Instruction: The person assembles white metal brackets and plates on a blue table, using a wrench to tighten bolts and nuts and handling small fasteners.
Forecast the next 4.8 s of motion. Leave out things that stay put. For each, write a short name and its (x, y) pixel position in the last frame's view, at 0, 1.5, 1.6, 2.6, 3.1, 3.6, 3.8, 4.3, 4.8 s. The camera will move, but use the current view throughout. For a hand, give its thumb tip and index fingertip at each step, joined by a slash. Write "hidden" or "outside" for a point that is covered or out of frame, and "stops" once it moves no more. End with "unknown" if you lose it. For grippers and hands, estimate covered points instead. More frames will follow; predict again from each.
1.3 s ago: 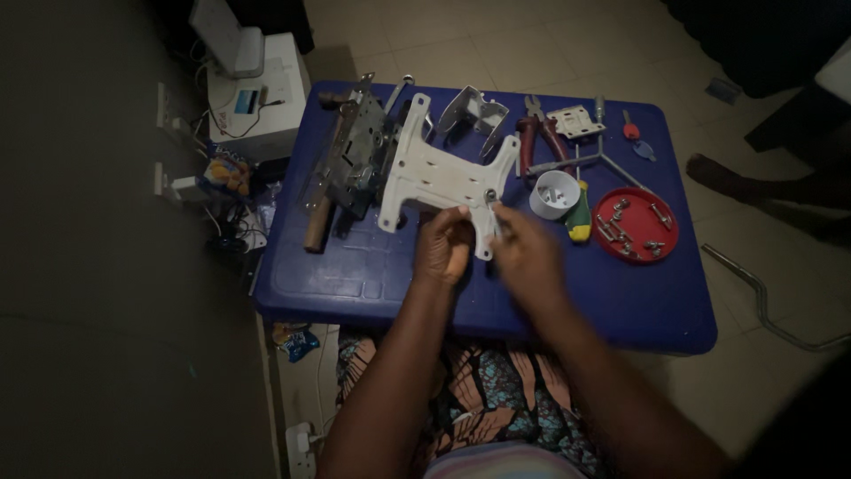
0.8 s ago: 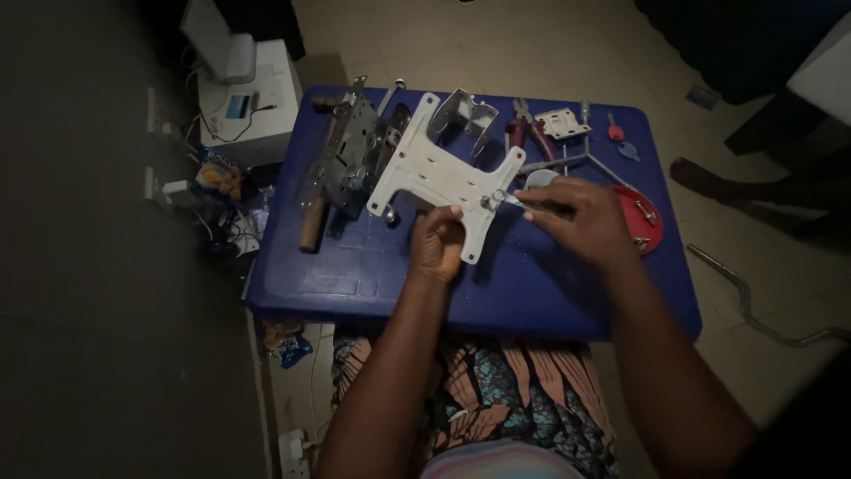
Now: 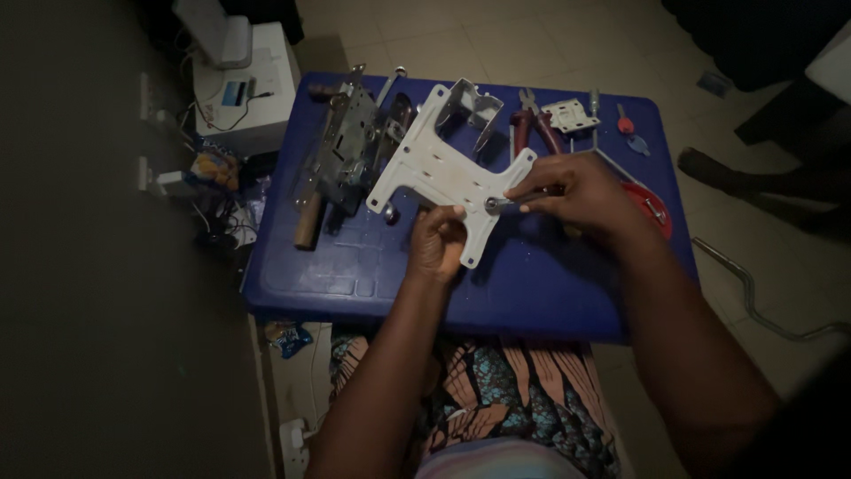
small silver ring wrench: (524, 205) (525, 198) (522, 204) (531, 206) (526, 198) (497, 223) (507, 220) (536, 202) (530, 206)
right hand: (526, 215)/(511, 194) (546, 210)/(518, 192) (526, 215)/(507, 192) (542, 215)/(525, 190) (530, 212)/(513, 194) (487, 239)/(497, 216) (509, 227)/(511, 214) (537, 212)/(539, 193) (534, 221)/(528, 202)

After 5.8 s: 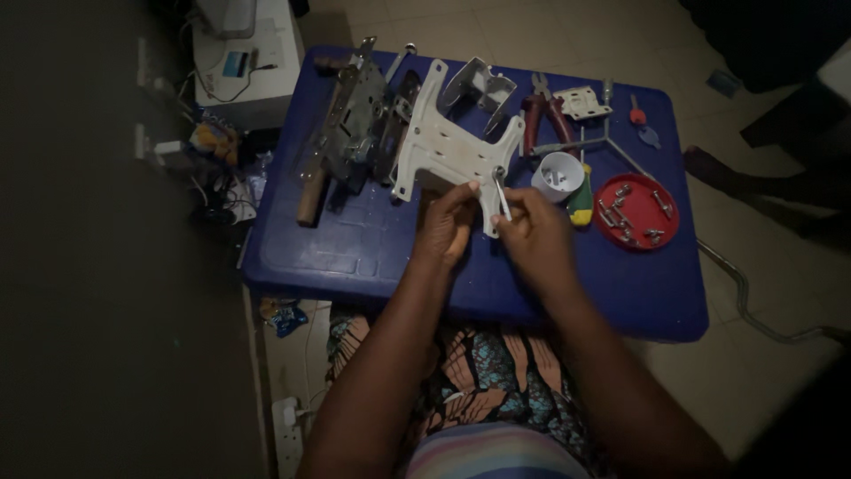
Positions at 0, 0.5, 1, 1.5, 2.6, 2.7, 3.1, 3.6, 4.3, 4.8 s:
small silver ring wrench: (505, 205) (536, 181) (534, 179) (509, 198) (534, 183) (536, 183) (519, 197) (534, 185) stops
right hand: (496, 220)/(503, 199) (550, 196)/(532, 170) (551, 192)/(527, 172) (506, 219)/(509, 190) (559, 197)/(526, 175) (547, 194)/(522, 176) (518, 214)/(514, 186) (540, 196)/(523, 174) (534, 208)/(526, 174) (539, 200)/(524, 176)

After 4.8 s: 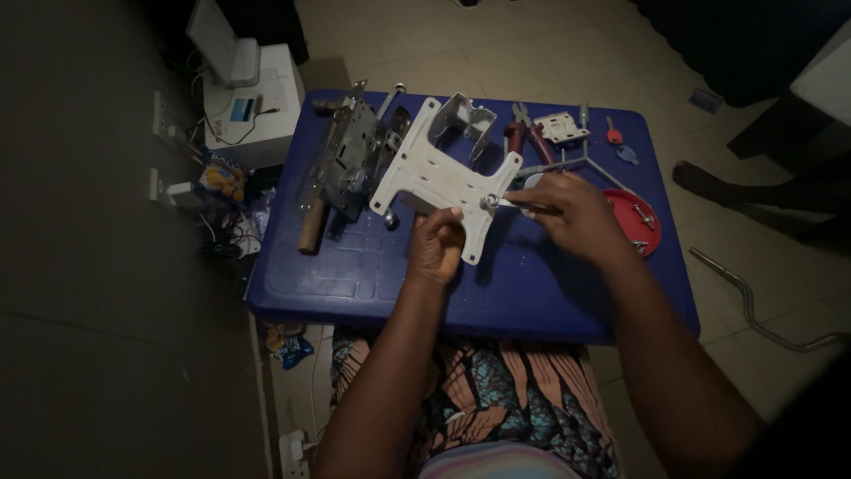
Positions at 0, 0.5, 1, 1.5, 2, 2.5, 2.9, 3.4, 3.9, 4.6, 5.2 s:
white H-shaped metal mounting plate: (444, 180) (446, 180) (444, 177) (446, 177) (451, 180) (445, 176) (442, 175) (447, 180) (452, 176) (459, 186) (465, 185)
small silver ring wrench: (521, 205) (517, 207) (495, 227) (516, 208) (516, 210) (506, 215) (516, 211) (515, 212) (500, 232) (525, 240) (527, 239)
right hand: (525, 217)/(509, 195) (531, 211)/(504, 201) (491, 248)/(492, 212) (545, 221)/(505, 200) (545, 221)/(499, 204) (515, 229)/(497, 205) (521, 228)/(507, 189) (520, 224)/(499, 204) (498, 251)/(501, 214) (525, 258)/(519, 225) (525, 252)/(519, 225)

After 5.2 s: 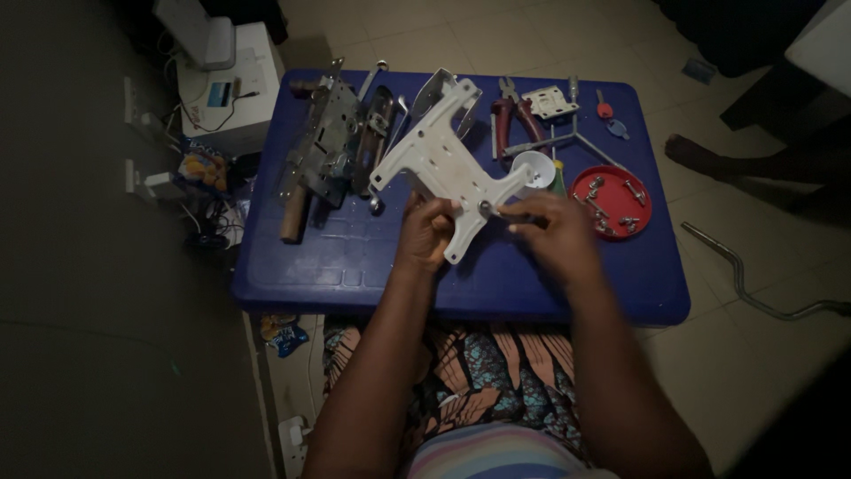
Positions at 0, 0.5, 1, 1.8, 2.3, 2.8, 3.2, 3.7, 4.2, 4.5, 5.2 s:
white H-shaped metal mounting plate: (449, 168) (429, 160) (426, 158) (417, 162) (405, 160) (419, 162) (423, 162) (415, 162) (411, 160) (416, 160) (425, 161)
small silver ring wrench: (513, 220) (507, 205) (513, 188) (492, 176) (508, 171) (499, 175) (497, 179) (470, 197) (502, 173) stops
left hand: (451, 208)/(440, 176) (444, 193)/(434, 172) (446, 197)/(426, 166) (439, 191)/(431, 171) (427, 189)/(425, 178) (433, 200)/(427, 174) (435, 205)/(435, 185) (435, 193)/(435, 179) (429, 190)/(423, 187) (435, 196)/(425, 173) (441, 197)/(433, 172)
right hand: (511, 233)/(504, 205) (502, 223)/(502, 194) (519, 203)/(510, 175) (494, 185)/(487, 168) (506, 189)/(497, 160) (502, 190)/(491, 170) (498, 190)/(489, 174) (467, 212)/(468, 189) (504, 188)/(496, 161) (499, 191)/(486, 169) (502, 188)/(489, 171)

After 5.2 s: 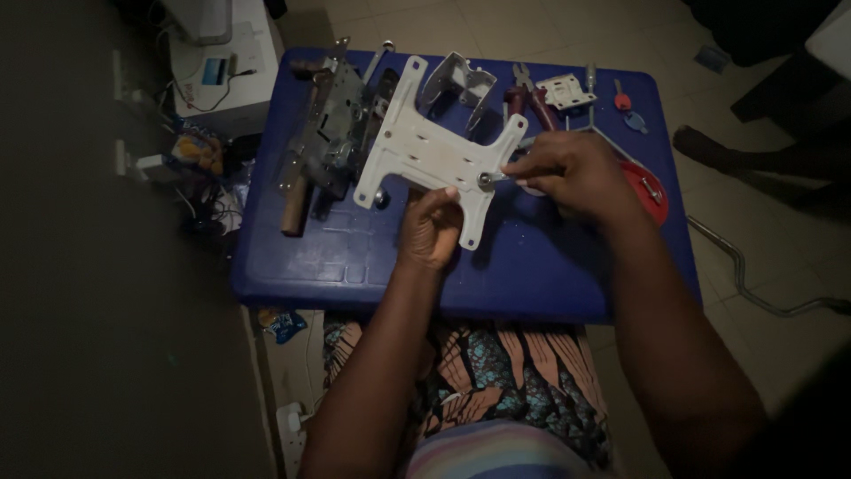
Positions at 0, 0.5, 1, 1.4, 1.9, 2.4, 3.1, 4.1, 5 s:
white H-shaped metal mounting plate: (437, 153) (445, 152) (431, 147) (424, 146) (433, 149) (427, 147) (431, 146) (413, 151) (430, 150)
small silver ring wrench: (516, 174) (520, 179) (494, 196) (515, 182) (512, 177) (491, 186) (520, 178) (475, 193) (515, 178)
left hand: (454, 193)/(445, 165) (455, 192)/(448, 170) (448, 185)/(443, 165) (443, 184)/(436, 167) (449, 181)/(444, 168) (450, 181)/(446, 171) (449, 187)/(441, 171) (436, 185)/(437, 170) (447, 195)/(435, 168)
right hand: (520, 186)/(507, 167) (527, 184)/(512, 171) (489, 206)/(494, 182) (520, 198)/(513, 174) (520, 191)/(504, 169) (492, 198)/(488, 175) (520, 193)/(516, 165) (475, 206)/(474, 177) (513, 197)/(504, 167)

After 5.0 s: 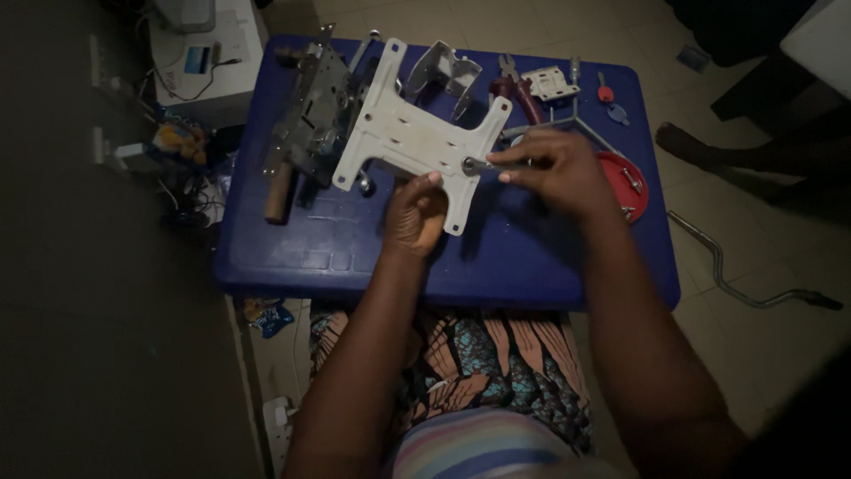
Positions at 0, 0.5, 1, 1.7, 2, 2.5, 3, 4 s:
small silver ring wrench: (503, 165) (468, 181) (510, 160) (499, 163) (501, 163) (504, 170) (481, 178) (501, 167)
left hand: (436, 183)/(424, 157) (431, 176)/(425, 153) (427, 168)/(417, 168) (437, 180)/(426, 151) (440, 174)/(434, 151) (441, 179)/(434, 157) (432, 171)/(414, 140) (433, 175)/(424, 157)
right hand: (501, 184)/(493, 154) (464, 194)/(465, 165) (512, 178)/(508, 149) (502, 179)/(496, 155) (503, 178)/(496, 156) (507, 181)/(499, 160) (482, 191)/(477, 169) (506, 184)/(497, 160)

